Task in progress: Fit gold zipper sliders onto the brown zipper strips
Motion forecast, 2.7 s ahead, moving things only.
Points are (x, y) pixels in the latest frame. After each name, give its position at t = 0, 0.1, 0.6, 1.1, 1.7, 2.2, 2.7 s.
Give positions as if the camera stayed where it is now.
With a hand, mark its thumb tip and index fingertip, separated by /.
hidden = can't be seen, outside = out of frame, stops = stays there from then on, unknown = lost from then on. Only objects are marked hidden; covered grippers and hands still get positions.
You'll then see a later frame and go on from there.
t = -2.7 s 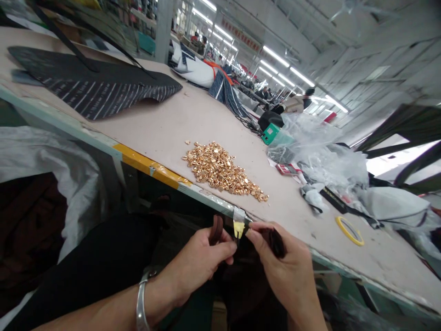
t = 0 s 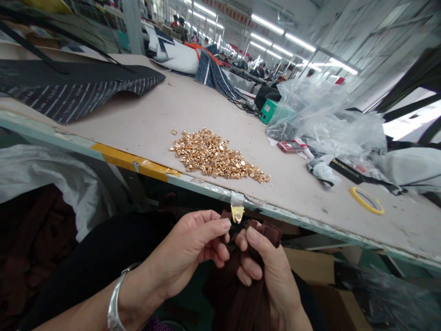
bundle of brown zippers with sliders: (253, 283) (252, 283) (251, 276) (249, 274) (248, 271) (251, 274) (260, 266)
left hand: (233, 223)/(229, 236) (235, 223)/(225, 237) (239, 224)/(223, 233) (241, 223)/(227, 232) (242, 216)/(230, 228) (242, 217)/(233, 236) (247, 210)/(239, 223)
right hand: (250, 227)/(246, 243) (246, 226)/(247, 240) (244, 225)/(247, 234) (243, 221)/(245, 231) (241, 217)/(240, 234) (242, 210)/(243, 226) (254, 179)/(255, 188)

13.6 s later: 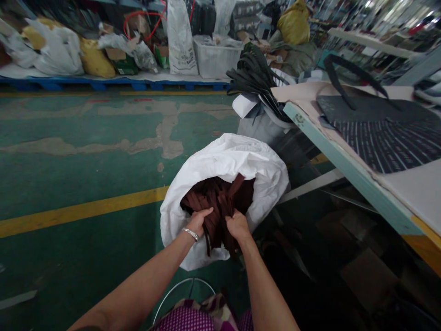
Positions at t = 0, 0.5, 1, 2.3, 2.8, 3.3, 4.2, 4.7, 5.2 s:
left hand: (208, 203)/(210, 202) (216, 202)/(219, 201) (214, 200)/(219, 200) unknown
right hand: (223, 212)/(224, 209) (211, 222)/(215, 215) (213, 243)/(214, 238) unknown

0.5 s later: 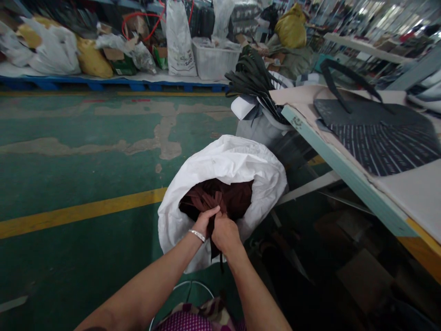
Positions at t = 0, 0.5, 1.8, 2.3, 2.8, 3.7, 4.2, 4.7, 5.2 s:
bundle of plain brown zipper strips: (214, 213) (214, 225) hidden hidden hidden hidden hidden hidden hidden
right hand: (210, 225)/(214, 217) (213, 246)/(214, 241) unknown

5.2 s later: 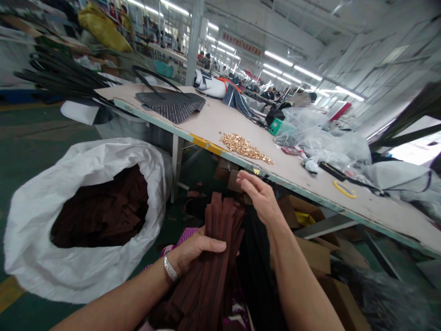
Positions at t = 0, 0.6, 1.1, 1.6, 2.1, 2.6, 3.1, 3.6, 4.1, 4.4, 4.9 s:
bundle of plain brown zipper strips: (212, 257) (212, 253) (213, 252) (212, 253) (211, 254) (211, 255) (211, 254) (214, 242) (225, 223) (212, 215) (209, 230)
left hand: (227, 248)/(235, 235) (223, 245)/(232, 235) (224, 245)/(236, 238) (224, 246)/(235, 237) (219, 240)/(236, 238) (220, 241)/(233, 231) (226, 227)/(229, 218) (232, 209)/(231, 202) (212, 189)/(223, 189) (227, 205)/(227, 196) (213, 210)/(229, 207)
right hand: (236, 187)/(233, 177) (250, 192)/(247, 189) (232, 197)/(232, 194) (230, 192)/(225, 192) (215, 191)/(213, 190) (220, 207)/(206, 200) (237, 235)/(224, 216) (212, 248)/(208, 230) (218, 226)/(217, 220) (223, 220)/(218, 206) (221, 224)/(221, 215)

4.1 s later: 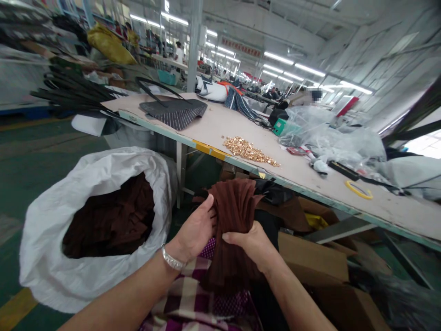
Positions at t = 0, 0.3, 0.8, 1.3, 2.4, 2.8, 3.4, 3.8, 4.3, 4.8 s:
bundle of plain brown zipper strips: (232, 232) (218, 223) (216, 240) (218, 246) (216, 250) (215, 252) (220, 256) (228, 250) (224, 259) (218, 263)
left hand: (217, 197)/(228, 196) (234, 213)/(233, 203) (219, 218)/(235, 214) (219, 227)/(234, 225) (219, 230)/(234, 224) (221, 230)/(235, 227) (225, 235)/(236, 228) (224, 231)/(231, 236) (218, 217)/(238, 228) (230, 236)/(234, 233)
right hand: (225, 235)/(223, 228) (229, 228)/(224, 213) (228, 234)/(227, 224) (237, 231)/(233, 229) (234, 239)/(237, 251) (224, 236)/(218, 235) (222, 245)/(221, 236) (239, 233)/(238, 226) (224, 237)/(220, 231) (215, 244)/(221, 229)

